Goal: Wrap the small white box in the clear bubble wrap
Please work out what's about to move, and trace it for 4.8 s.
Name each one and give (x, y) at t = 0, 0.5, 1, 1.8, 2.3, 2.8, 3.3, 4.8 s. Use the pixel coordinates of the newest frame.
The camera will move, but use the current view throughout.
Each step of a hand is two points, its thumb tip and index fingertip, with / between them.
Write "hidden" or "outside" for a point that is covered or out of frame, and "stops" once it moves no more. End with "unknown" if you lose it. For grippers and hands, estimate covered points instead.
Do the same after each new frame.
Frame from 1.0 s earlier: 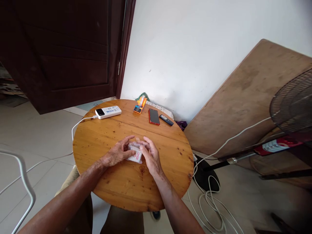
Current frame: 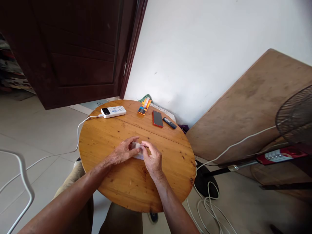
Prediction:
small white box: (138, 150) (139, 148) (140, 149) (140, 149) (139, 149) (139, 150) (141, 155) (141, 156)
left hand: (139, 149)/(139, 138) (137, 152)/(138, 137) (132, 152)/(135, 135) (132, 154)/(137, 137) (133, 154)/(135, 135) (137, 154)/(137, 136) (139, 159)/(141, 134) (130, 145)/(133, 140)
right hand: (143, 146)/(140, 142) (143, 153)/(135, 148) (151, 148)/(150, 141) (142, 158)/(142, 141) (143, 152)/(142, 145) (146, 148)/(142, 150) (152, 127)/(150, 130) (157, 150)/(158, 142)

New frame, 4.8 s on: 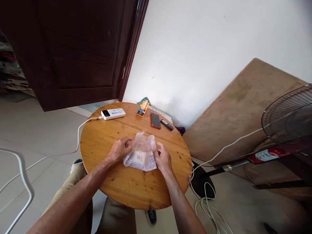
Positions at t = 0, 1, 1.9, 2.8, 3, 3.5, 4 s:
small white box: (139, 157) (139, 157) (139, 157) (172, 155) (175, 154) stops
clear bubble wrap sheet: (141, 153) (139, 148) (135, 155) (135, 160) (137, 157) stops
left hand: (129, 146)/(132, 141) (137, 155)/(138, 154) (135, 171)/(135, 146) (135, 176)/(136, 154) (137, 173)/(138, 152) (137, 151)/(138, 143) (138, 152)/(135, 138)
right hand: (155, 151)/(156, 143) (153, 149)/(155, 142) (154, 150)/(155, 143) (174, 157)/(177, 149) (156, 156)/(154, 147) (140, 148)/(137, 141) (143, 146)/(142, 137)

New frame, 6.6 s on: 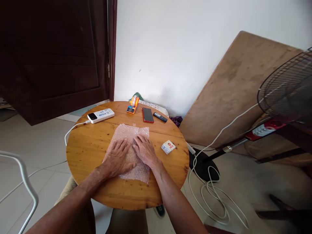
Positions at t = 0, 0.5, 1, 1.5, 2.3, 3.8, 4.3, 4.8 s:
small white box: (168, 147) (168, 147) (168, 147) (168, 147) (168, 147) (112, 149) (138, 152) (135, 150)
clear bubble wrap sheet: (129, 151) (130, 152) (131, 151) (131, 151) (129, 151) (122, 151) (129, 152) (130, 151)
left hand: (134, 163)/(130, 144) (136, 164)/(131, 144) (136, 162)/(133, 142) (136, 162)/(130, 143) (132, 163)/(129, 144) (133, 179)/(132, 171) (126, 171)/(130, 158) (127, 166)/(128, 146)
right hand: (136, 144)/(134, 138) (156, 131)/(158, 123) (127, 141)/(123, 136) (142, 159)/(140, 150) (143, 172)/(140, 159) (111, 152)/(111, 141) (137, 157)/(134, 147) (135, 156)/(132, 145)

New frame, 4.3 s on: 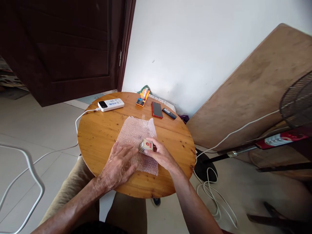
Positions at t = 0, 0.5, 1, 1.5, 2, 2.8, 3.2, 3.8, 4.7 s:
small white box: (147, 146) (144, 143) (140, 142) (141, 142) (140, 143) (141, 142) (141, 142) (142, 143) (141, 153)
clear bubble wrap sheet: (138, 144) (138, 144) (138, 144) (139, 144) (137, 144) (138, 143) (141, 134) (139, 135) (139, 145)
left hand: (133, 161)/(138, 150) (134, 157)/(136, 138) (134, 159)/(136, 136) (133, 155)/(134, 136) (125, 162)/(129, 163) (127, 154)/(130, 158) (135, 138)/(136, 142) (137, 140)/(141, 141) (135, 148)/(138, 151)
right hand: (145, 150)/(143, 140) (144, 149)/(141, 138) (141, 149)/(140, 136) (140, 148)/(140, 135) (140, 148)/(141, 135) (147, 144)/(147, 131) (146, 149)/(147, 147) (146, 141)/(146, 145) (145, 149)/(145, 153)

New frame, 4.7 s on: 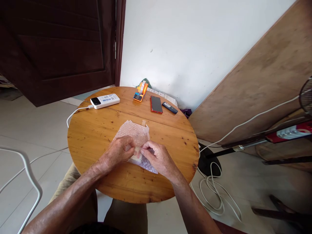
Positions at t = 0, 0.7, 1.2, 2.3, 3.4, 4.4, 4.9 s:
clear bubble wrap sheet: (135, 145) (137, 145) (136, 142) (135, 142) (143, 141) (141, 143) (140, 144)
left hand: (130, 148)/(133, 151) (130, 148)/(134, 148) (132, 147)/(136, 144) (114, 148)/(110, 154) (129, 160)/(136, 156) (131, 162)/(137, 163) (131, 161)/(138, 158)
right hand: (142, 149)/(142, 153) (146, 148)/(147, 146) (138, 154)/(135, 155) (137, 157)/(130, 152) (144, 164)/(137, 162) (150, 155)/(154, 144) (149, 153)/(151, 141)

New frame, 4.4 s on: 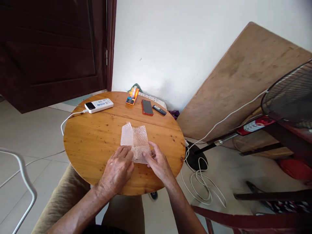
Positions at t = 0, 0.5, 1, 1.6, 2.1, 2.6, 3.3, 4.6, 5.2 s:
left hand: (128, 160)/(134, 160) (128, 159)/(134, 156) (129, 158)/(134, 157) (129, 158)/(136, 155) (130, 162)/(138, 159) (124, 165)/(138, 160) (130, 153)/(130, 158) (132, 155)/(140, 152) (132, 155)/(138, 151)
right hand: (144, 152)/(147, 143) (144, 151)/(145, 140) (141, 151)/(144, 139) (137, 147)/(141, 137) (136, 148)/(137, 137) (139, 152)/(136, 140) (141, 152)/(136, 135) (137, 133)/(138, 125) (130, 132)/(133, 131)

